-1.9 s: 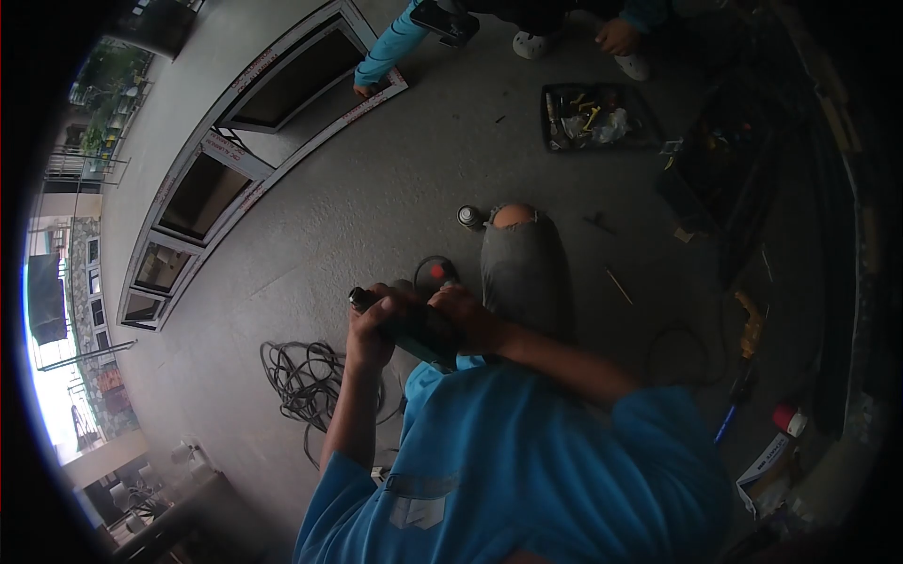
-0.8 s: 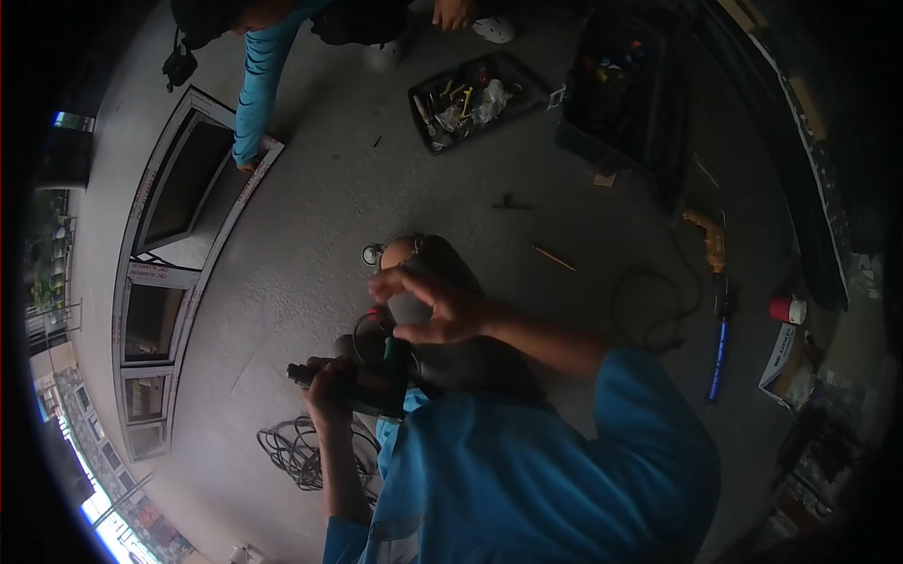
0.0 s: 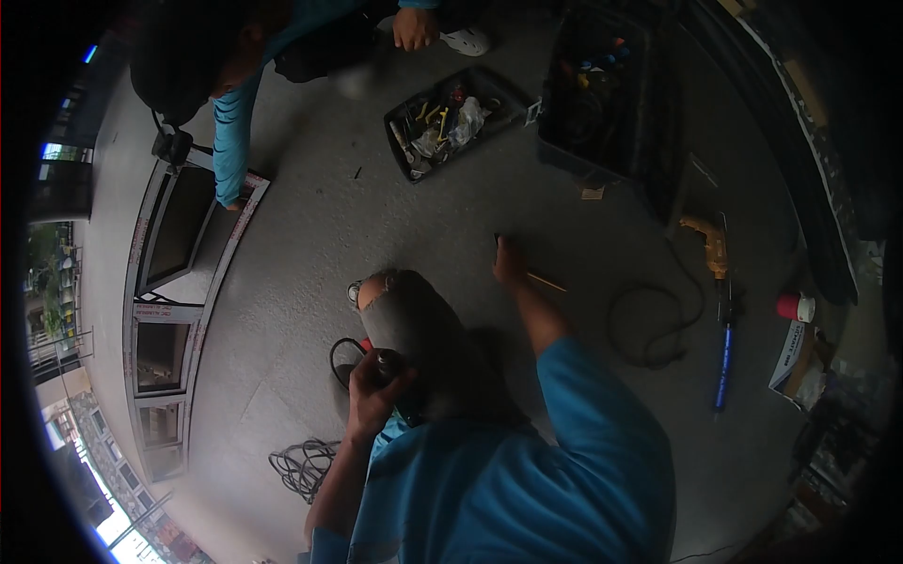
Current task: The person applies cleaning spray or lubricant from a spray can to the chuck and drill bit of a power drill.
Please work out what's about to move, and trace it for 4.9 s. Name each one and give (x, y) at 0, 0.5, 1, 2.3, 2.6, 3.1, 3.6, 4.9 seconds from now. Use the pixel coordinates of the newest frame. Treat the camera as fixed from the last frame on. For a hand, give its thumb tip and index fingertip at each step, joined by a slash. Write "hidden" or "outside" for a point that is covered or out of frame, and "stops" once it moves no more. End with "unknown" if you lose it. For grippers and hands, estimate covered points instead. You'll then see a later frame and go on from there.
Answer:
green corded power drill: (398, 381) (397, 372) (414, 375) (438, 398) (430, 404) (431, 424) stops
T-shaped metal chuck key: (497, 243) (473, 291) (446, 343) (474, 397) (475, 401) (478, 413) (479, 419) (481, 389)
left hand: (411, 374)/(399, 360) (406, 360)/(390, 329) (421, 354)/(401, 332) (440, 395)/(439, 368) (446, 406)/(431, 385) (458, 426)/(430, 404) (466, 431)/(431, 412) (456, 427)/(440, 399)
right hand: (496, 257)/(501, 236) (481, 280)/(473, 280) (434, 314)/(437, 320) (458, 368)/(458, 375) (457, 372)/(456, 379) (453, 390)/(456, 395) (456, 397)/(460, 401) (471, 370)/(466, 365)

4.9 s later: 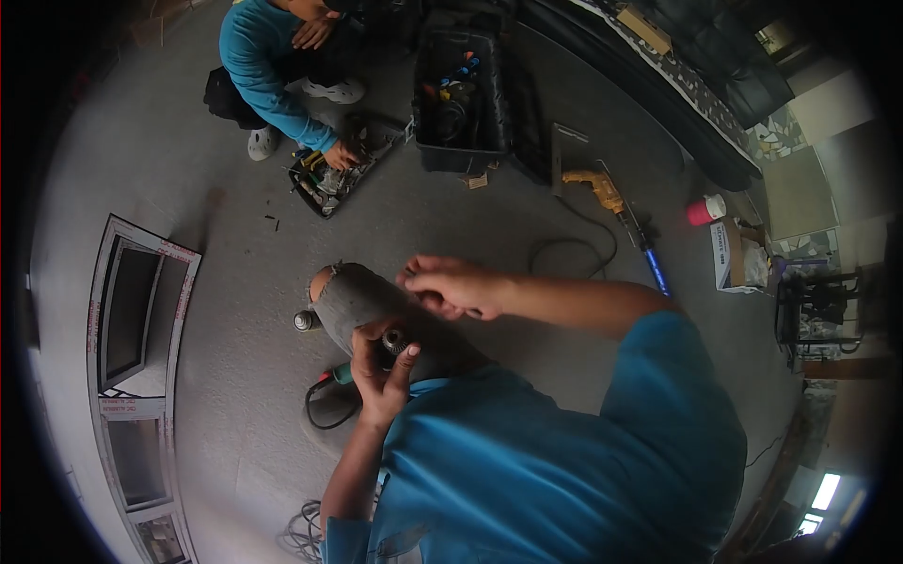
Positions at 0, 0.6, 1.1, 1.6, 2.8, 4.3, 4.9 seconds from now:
green corded power drill: (391, 352) (390, 341) (392, 346) (395, 348) (393, 351) (379, 335) (395, 352)
T-shaped metal chuck key: (420, 290) (419, 231) (428, 311) (425, 323) (427, 310) (390, 284) (410, 314)
left hand: (416, 347)/(393, 326) (402, 347)/(388, 316) (417, 344)/(396, 316) (423, 344)/(397, 327) (415, 349)/(395, 323) (398, 332)/(378, 317) (424, 353)/(394, 330)
right hand: (408, 283)/(404, 286) (408, 222)/(410, 231) (408, 304)/(404, 309) (412, 318)/(406, 323) (406, 305)/(400, 312) (382, 286)/(378, 287) (397, 318)/(400, 321)

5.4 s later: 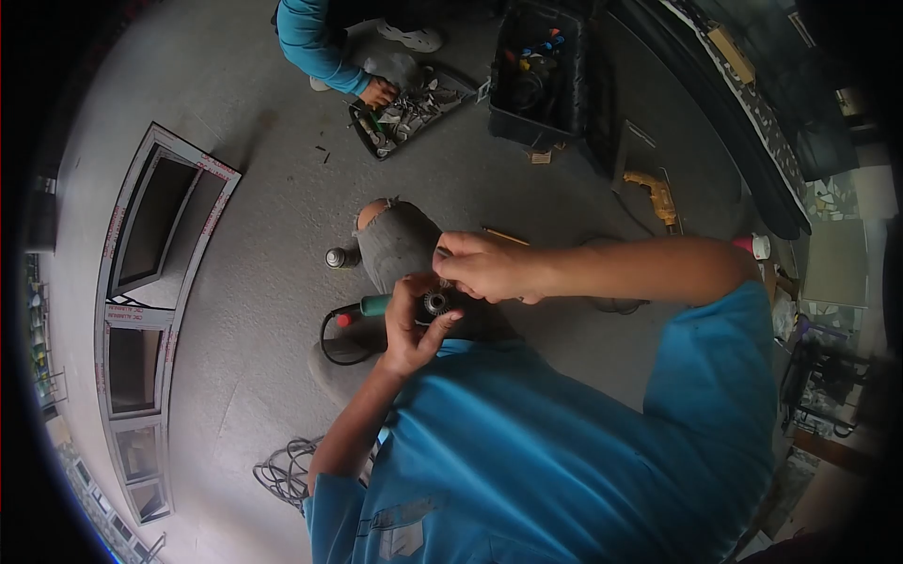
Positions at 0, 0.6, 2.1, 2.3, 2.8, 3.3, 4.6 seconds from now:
green corded power drill: (432, 309) (416, 299) hidden hidden (304, 396) (298, 392) (292, 388)
T-shaped metal chuck key: (446, 259) (437, 252) hidden hidden (291, 367) (293, 380) (277, 360)
left hand: (461, 315)/(434, 285) (442, 304)/(417, 274) (318, 354)/(319, 352) (300, 367)/(299, 357) (299, 390)/(293, 378) (294, 384)/(284, 376) (296, 382)/(284, 376)
right hand: (437, 277)/(445, 286) (426, 264)/(424, 251) (175, 437)/(201, 429) (264, 545)/(265, 536) (282, 368)/(281, 372) (297, 376)/(287, 375) (292, 379)/(292, 374)

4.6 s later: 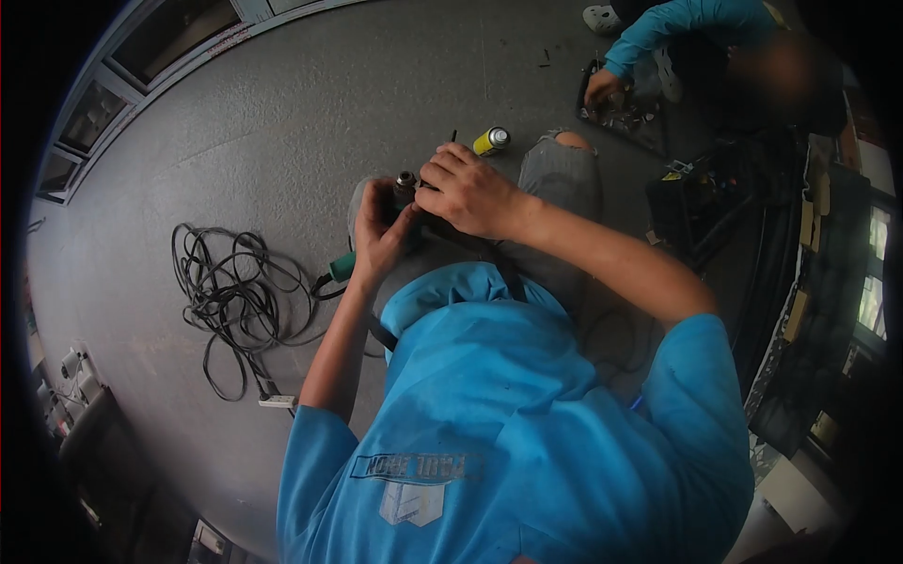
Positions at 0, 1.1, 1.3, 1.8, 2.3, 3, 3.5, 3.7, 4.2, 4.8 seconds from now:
green corded power drill: (401, 206) (380, 235) (393, 228) (412, 228) (422, 244) (426, 223) (441, 221) (434, 214) (499, 241) (571, 302)
T-shaped metal chuck key: (436, 168) hidden hidden (443, 205) (451, 228) hidden hidden hidden hidden hidden
left hand: (416, 205)/(404, 185) (400, 239)/(385, 216) (412, 234)/(398, 209) (435, 239)/(414, 214) (445, 249)/(434, 225) (434, 225)/(426, 199) (460, 223)/(447, 202) (470, 213)/(446, 203) (483, 176)/(480, 202) (605, 258)/(577, 276)
right hand: (430, 201)/(431, 196) (383, 174)/(392, 180) (397, 178)/(409, 184) (439, 193)/(433, 200) (448, 216)/(453, 225) (693, 218)/(699, 221) (569, 226)/(587, 211) (573, 219)/(588, 211) (498, 289)/(492, 228) (549, 344)/(544, 247)

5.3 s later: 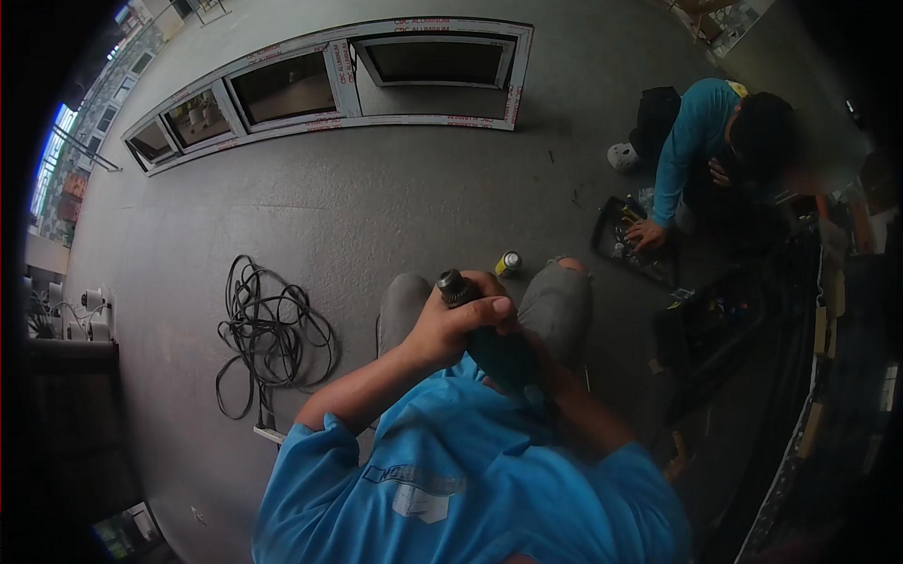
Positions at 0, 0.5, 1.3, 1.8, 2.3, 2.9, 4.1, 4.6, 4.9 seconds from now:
left hand: (501, 305)/(492, 318) (503, 305)/(495, 314) (475, 292)/(463, 305) (497, 313)/(480, 323) (490, 308)/(474, 318) (538, 325)/(514, 332) (518, 307)/(496, 314) (509, 306)/(487, 314) (526, 304)/(504, 316)
right hand: (483, 382)/(484, 330) (491, 391)/(488, 333) (482, 398)/(486, 349) (479, 395)/(482, 345) (481, 392)/(483, 345) (486, 346)/(488, 326) (492, 348)/(497, 319) (494, 377)/(498, 328) (491, 379)/(502, 328)

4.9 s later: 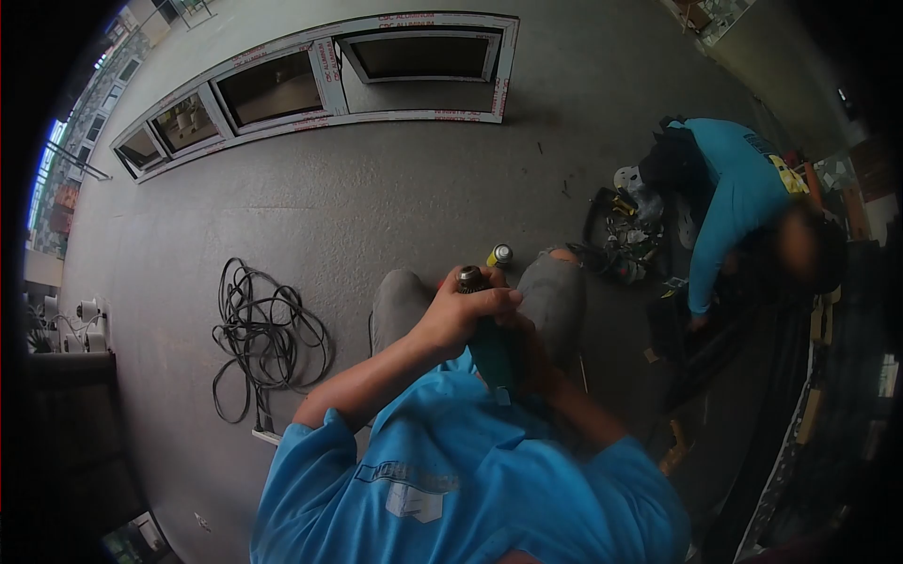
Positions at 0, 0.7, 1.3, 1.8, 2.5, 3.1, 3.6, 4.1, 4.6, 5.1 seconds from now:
green corded power drill: (490, 343) (487, 344) (484, 325) (477, 331) (502, 310) (528, 323) (568, 334) (569, 341) (568, 335) (574, 325)
left hand: (514, 299)/(493, 312) (506, 298)/(486, 312) (508, 281)/(494, 295) (485, 285)/(471, 298) (404, 285)/(392, 278) (540, 265)/(531, 280) (588, 284)/(571, 289) (586, 273)/(569, 277) (601, 279)/(589, 280) (588, 277)/(575, 292)
right hand: (483, 375)/(493, 323) (483, 366)/(496, 311) (478, 348)/(492, 304) (479, 342)/(493, 299) (500, 354)/(525, 299) (515, 357)/(540, 307) (544, 356)/(572, 315) (547, 361)/(578, 318) (541, 351)/(567, 315) (582, 318)/(591, 305)

